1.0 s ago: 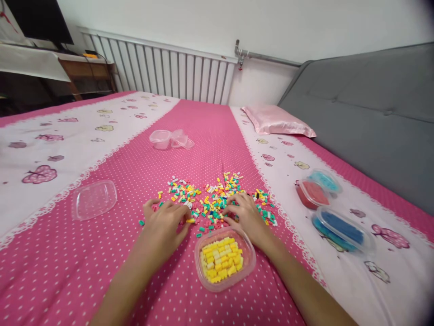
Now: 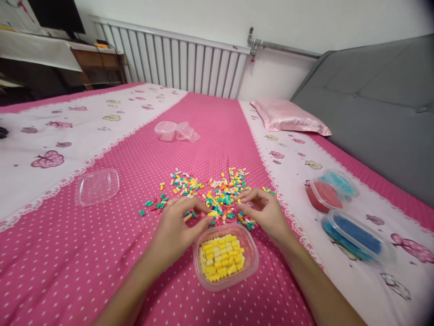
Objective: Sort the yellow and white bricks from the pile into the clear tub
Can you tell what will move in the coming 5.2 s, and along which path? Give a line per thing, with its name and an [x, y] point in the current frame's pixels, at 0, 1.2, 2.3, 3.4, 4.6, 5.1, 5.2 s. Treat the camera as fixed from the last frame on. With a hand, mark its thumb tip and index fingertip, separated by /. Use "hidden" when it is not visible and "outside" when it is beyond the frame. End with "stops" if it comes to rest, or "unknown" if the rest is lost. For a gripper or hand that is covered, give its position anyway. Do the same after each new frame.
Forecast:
long yellow brick: [212, 214] [196, 202] [228, 232] [230, 235] [194, 220] stops
small cream brick: [238, 201] [214, 249] hidden hidden hidden hidden hidden
small yellow brick: hidden hidden [232, 230] [232, 234] [241, 217] stops
left hand: [212, 215]/[208, 217] [194, 204]/[193, 206] [221, 234]/[223, 235] [229, 236]/[230, 238] [193, 219]/[193, 219] stops
right hand: [237, 205]/[243, 206] [219, 246]/[217, 247] [228, 230]/[237, 233] [235, 227]/[240, 240] [242, 218]/[236, 215] [244, 215]/[241, 216] [244, 216]/[242, 216]

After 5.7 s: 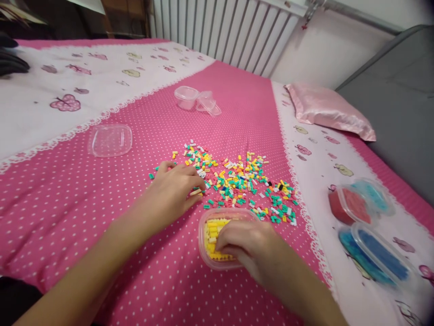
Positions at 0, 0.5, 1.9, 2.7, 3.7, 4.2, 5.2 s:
left hand: [202, 195]/[203, 194] [202, 194]/[200, 192] [220, 201]/[214, 207] [218, 202]/[217, 207] [222, 203]/[216, 211] [224, 200]/[213, 211] [229, 205]/[215, 214]
right hand: [228, 245]/[221, 261] [227, 245]/[226, 253] [250, 195]/[253, 196] [225, 228]/[224, 237] [268, 199]/[263, 195] [258, 209]/[256, 210] [233, 218]/[232, 230]

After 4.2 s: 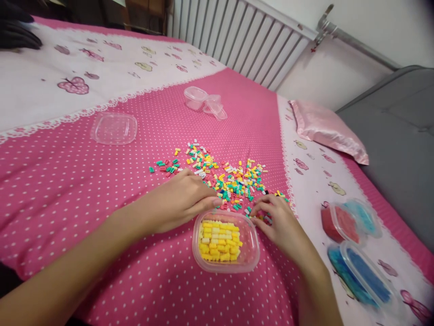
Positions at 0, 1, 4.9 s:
right hand: [253, 215]/[252, 217] [229, 221]/[227, 233] [266, 209]/[265, 209]

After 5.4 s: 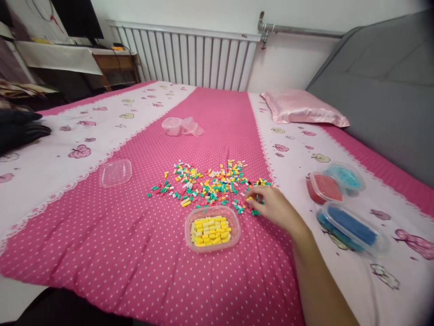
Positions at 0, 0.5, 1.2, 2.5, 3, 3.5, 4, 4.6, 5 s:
clear tub of yellow bricks: [212, 229] [212, 229] [212, 229] [212, 229] [212, 229] [212, 229] [216, 234] [231, 222] [231, 222]
small yellow brick: [249, 199] [227, 212] [231, 212] hidden hidden hidden hidden hidden hidden
right hand: [249, 201]/[245, 203] [230, 215]/[225, 213] [229, 215]/[229, 209] [233, 216]/[225, 208] [231, 218]/[222, 210] [244, 187]/[245, 180] [244, 189]/[242, 180] [245, 162]/[241, 163] [242, 182]/[236, 181]

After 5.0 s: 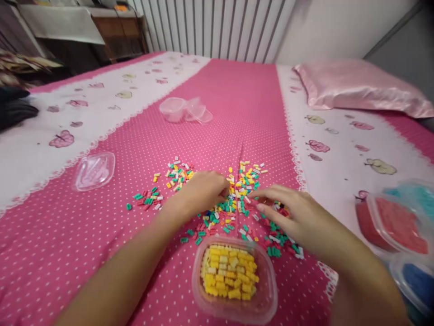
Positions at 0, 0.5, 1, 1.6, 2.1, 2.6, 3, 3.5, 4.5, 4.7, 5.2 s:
clear tub of yellow bricks: [234, 278] [232, 278] [239, 263] stops
small yellow brick: hidden hidden [229, 211] [235, 235] [226, 252] [222, 250] [226, 251] hidden hidden hidden hidden
small pale yellow brick: hidden hidden hidden hidden hidden hidden hidden hidden [223, 247] [225, 264] [221, 259]
left hand: [220, 195]/[223, 198] [221, 194]/[224, 197] [224, 214]/[228, 211] [233, 234]/[234, 216] [218, 200]/[217, 193] [219, 202]/[225, 195] [215, 201]/[221, 199] [201, 211]/[199, 219] [217, 235]/[220, 240] [214, 223]/[221, 225] [215, 218]/[222, 221]
right hand: [257, 205]/[247, 199] [232, 303]/[223, 239] [244, 254]/[237, 209] [241, 234]/[239, 239] [240, 251]/[231, 254] [238, 250]/[228, 255] [241, 250]/[229, 256] [252, 240]/[256, 244] [245, 248]/[242, 255] [246, 260]/[236, 266] [243, 257]/[230, 256]

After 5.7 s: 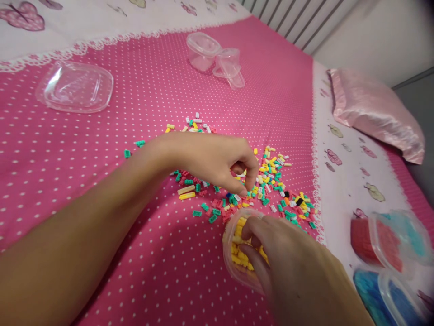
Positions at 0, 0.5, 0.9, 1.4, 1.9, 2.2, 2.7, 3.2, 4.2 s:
small pale yellow brick: hidden hidden hidden hidden hidden hidden [250, 209] [259, 221] [245, 222]
left hand: [240, 189]/[247, 195] [232, 186]/[231, 193] [219, 201]/[220, 204] [223, 193]/[219, 203] [221, 191]/[220, 198] [223, 190]/[221, 199] [242, 204]/[244, 214] [252, 217]/[247, 222] [225, 175]/[231, 178]
right hand: [262, 244]/[247, 242] [262, 246]/[247, 242] [261, 243]/[250, 246] [259, 240]/[248, 244] [263, 245]/[251, 248] [263, 244]/[249, 245] [273, 228]/[263, 230] [281, 229]/[265, 228] [263, 221]/[250, 224]

